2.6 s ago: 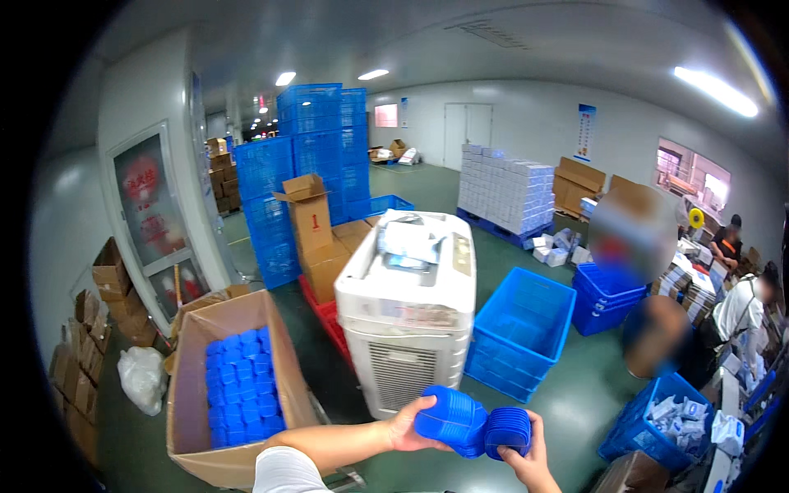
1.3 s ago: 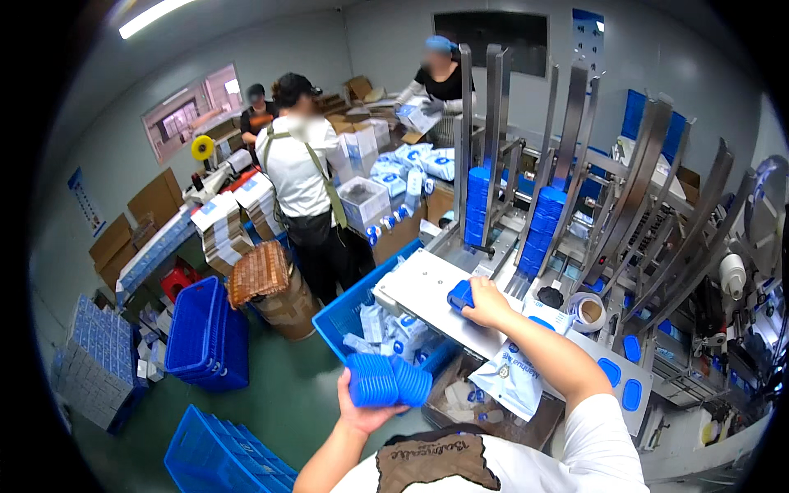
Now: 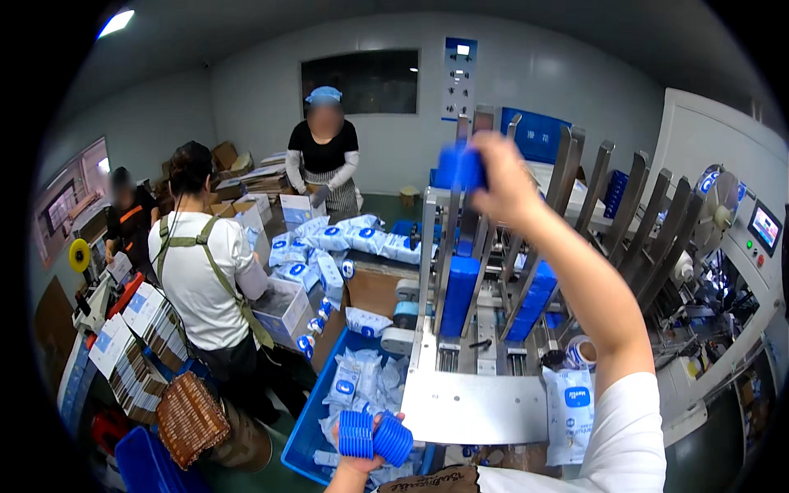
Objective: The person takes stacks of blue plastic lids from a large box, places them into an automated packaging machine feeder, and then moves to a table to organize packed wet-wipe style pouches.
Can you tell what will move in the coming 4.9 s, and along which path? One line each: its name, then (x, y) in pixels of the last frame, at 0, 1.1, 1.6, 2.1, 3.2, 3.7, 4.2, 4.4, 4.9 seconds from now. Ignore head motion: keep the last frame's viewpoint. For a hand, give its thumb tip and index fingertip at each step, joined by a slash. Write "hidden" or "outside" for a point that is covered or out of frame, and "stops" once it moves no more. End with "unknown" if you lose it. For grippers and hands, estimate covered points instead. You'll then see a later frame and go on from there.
stack of blue plastic lids: (461, 168) (468, 256) stops
stack of blue plastic lids: (393, 439) (433, 424) (479, 405) (478, 406) (603, 156) (550, 257) stops
stack of blue plastic lids: (356, 434) (389, 419) (409, 433) (419, 438) (424, 427) (407, 436) (417, 428) (414, 436) (430, 424)
left hand: (331, 423)/(379, 417) (363, 403)/(407, 398) (390, 415)/(424, 416) (403, 422)/(429, 421) (409, 412)/(428, 404) (389, 424)/(407, 415) (401, 414)/(422, 405) (398, 421)/(419, 411) (413, 408)/(437, 403)
right hand: (477, 198)/(468, 160) (444, 413)/(418, 408) (484, 415)/(476, 390) (482, 419)/(481, 390) (585, 178)/(605, 153) (552, 272)/(547, 240) (557, 275)/(555, 251) (550, 278)/(552, 270) (477, 408)/(447, 383)

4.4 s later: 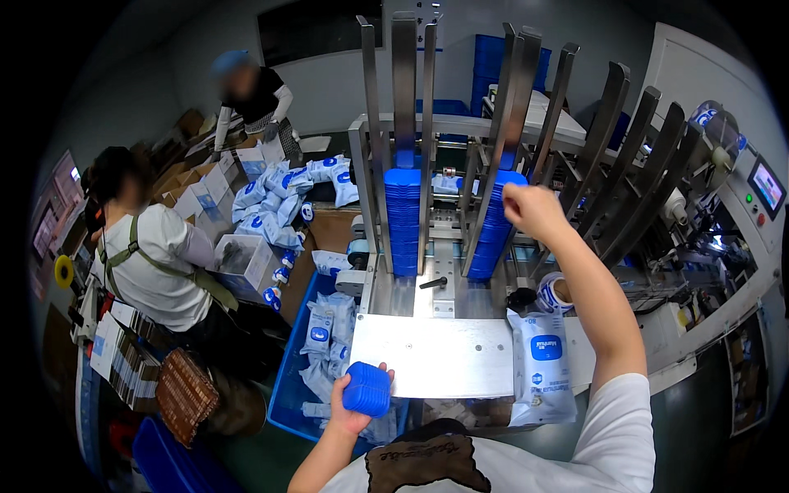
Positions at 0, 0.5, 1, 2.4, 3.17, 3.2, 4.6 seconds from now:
stack of blue plastic lids: (367, 389) (381, 377) (416, 355) (406, 160) (397, 165) (397, 165) hidden
wet-wipe pouch with blue lid: (542, 366) (542, 366) (542, 366) (542, 366) (542, 366) (542, 366) (732, 347)
left hand: (346, 375)/(373, 361) (359, 360)/(388, 352) (383, 366)/(393, 373) (314, 407)/(325, 410) (457, 422)/(454, 414) (460, 422)/(456, 410) (716, 387)/(714, 361)
right hand: (512, 207)/(513, 199) (426, 361)/(385, 335) (421, 365)/(416, 330) (410, 183)/(404, 160) (495, 489)/(504, 475) (498, 491)/(507, 477) (697, 461)/(697, 452)

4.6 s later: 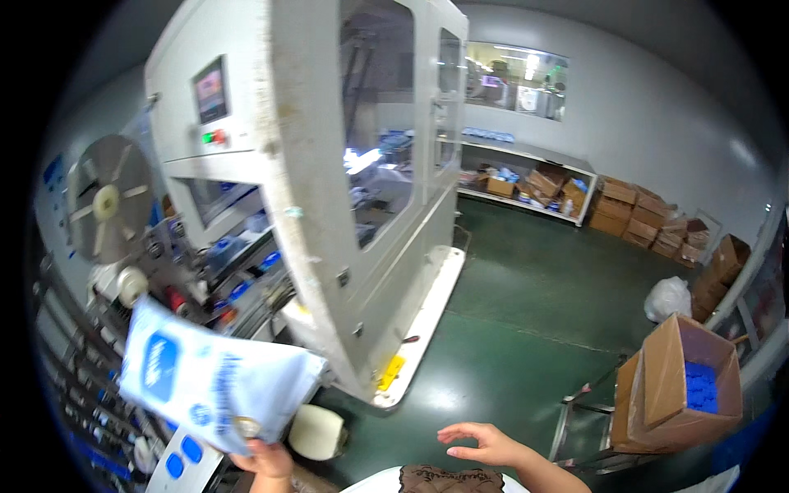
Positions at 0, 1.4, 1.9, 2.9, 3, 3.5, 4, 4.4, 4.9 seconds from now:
wet-wipe pouch with blue lid: (216, 376) hidden (536, 211) (521, 161) (521, 159) (516, 158) hidden hidden hidden
left hand: (249, 441)/(212, 419) (523, 186)/(522, 185) (470, 244)/(464, 250) (476, 187)/(473, 191) (478, 183)/(475, 188) (488, 179)/(484, 184) (508, 194)/(507, 201) (536, 227)/(539, 234) (538, 240)/(541, 248)
right hand: (452, 450)/(443, 433) (554, 278)/(554, 284) (545, 203)/(544, 205) (516, 156)/(520, 151) (515, 154)/(519, 150) (511, 152)/(512, 148) (497, 151)/(498, 146) (478, 174)/(471, 173) (475, 208)/(468, 211)

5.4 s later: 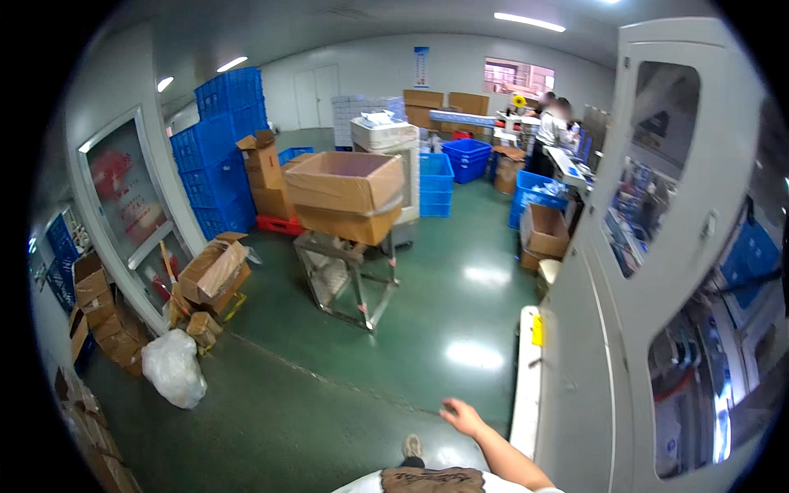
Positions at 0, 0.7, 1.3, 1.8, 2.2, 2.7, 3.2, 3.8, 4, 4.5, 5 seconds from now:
stack of blue plastic lids: hidden hidden (369, 193) (369, 193) (371, 194) (372, 159) (406, 150) (427, 167) (434, 171) (474, 161) (512, 160)
stack of blue plastic lids: hidden hidden hidden hidden hidden (362, 183) (367, 203) hidden hidden hidden (455, 162)
left hand: (337, 480)/(329, 481) (375, 215)/(372, 209) (361, 210)/(356, 212) (371, 212)/(363, 220) (372, 208)/(364, 213) (366, 169)/(368, 181) (364, 194)/(369, 200) (367, 211)/(370, 215) (361, 211)/(366, 215) (354, 156)/(364, 158) (458, 152)/(464, 159)
right hand: (442, 416)/(446, 404) (528, 366)/(533, 367) (487, 269)/(487, 267) (478, 245)/(480, 246) (457, 230)/(458, 230) (418, 176)/(414, 169) (412, 158)/(411, 159) (430, 173)/(432, 179) (438, 174)/(436, 185) (474, 165)/(475, 170) (513, 161)/(515, 166)

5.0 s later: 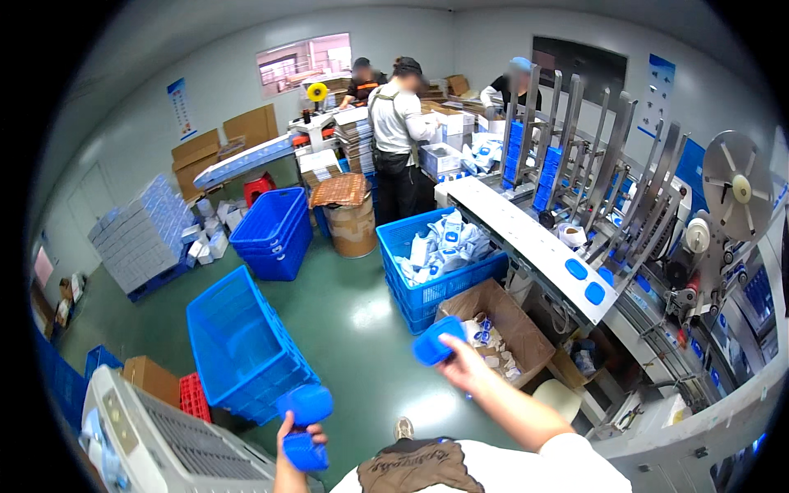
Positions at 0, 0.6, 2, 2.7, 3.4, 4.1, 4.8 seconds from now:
stack of blue plastic lids: (439, 341) (528, 233) (583, 78) (551, 130) (544, 135) stops
stack of blue plastic lids: (306, 404) (420, 258) (452, 202) (449, 202) (497, 217) (495, 203) (517, 128)
stack of blue plastic lids: (306, 451) (404, 283) (427, 215) (423, 210) (450, 218) (464, 202) (448, 200)
left hand: (285, 411)/(309, 406) (403, 253)/(421, 262) (440, 196)/(454, 204) (439, 195)/(448, 203) (450, 201)/(461, 211) (460, 195)/(472, 201) (436, 192)/(451, 200)
right hand: (443, 339)/(441, 333) (527, 247)/(542, 236) (601, 85)/(593, 66) (553, 167)/(553, 146) (499, 228)/(502, 208) (489, 202)/(500, 205) (507, 165)/(497, 146)

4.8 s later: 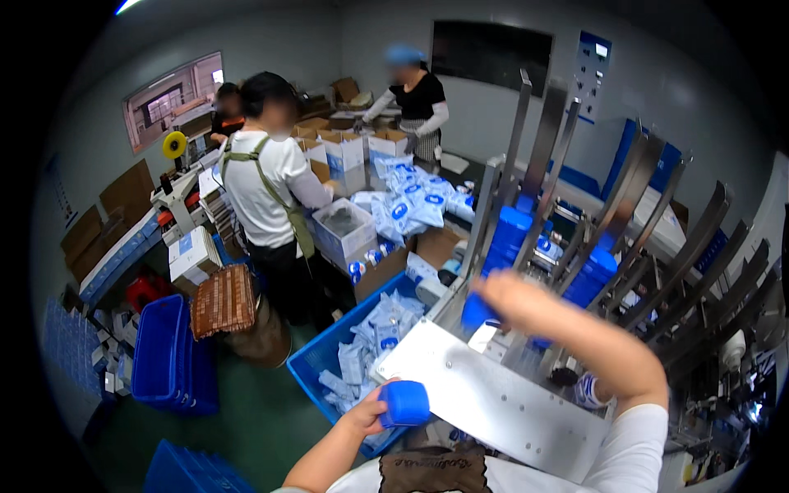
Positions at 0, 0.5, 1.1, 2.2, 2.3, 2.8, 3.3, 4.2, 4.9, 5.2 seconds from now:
stack of blue plastic lids: (521, 231) (535, 113) (519, 204) (519, 204) (519, 204) (519, 204) (519, 204) (519, 204) hidden hidden
stack of blue plastic lids: (404, 404) (343, 408) (377, 394) (496, 392) (487, 403) (481, 395) (651, 157) (603, 250) hidden hidden
left hand: (381, 407)/(405, 387) (326, 402)/(345, 397) (354, 383)/(384, 385) (435, 395)/(441, 404) (440, 397)/(449, 404) (440, 416)/(441, 420) (378, 411)/(386, 419) (397, 463)/(392, 463) (474, 440)/(467, 429) (492, 417)/(491, 423)
right hand: (504, 312)/(480, 277) (550, 118)/(547, 106) (468, 320)/(462, 296) (492, 408)/(509, 375) (492, 412)/(505, 374) (491, 405)/(491, 363) (658, 179)/(660, 151) (549, 389)/(556, 379) outside unknown

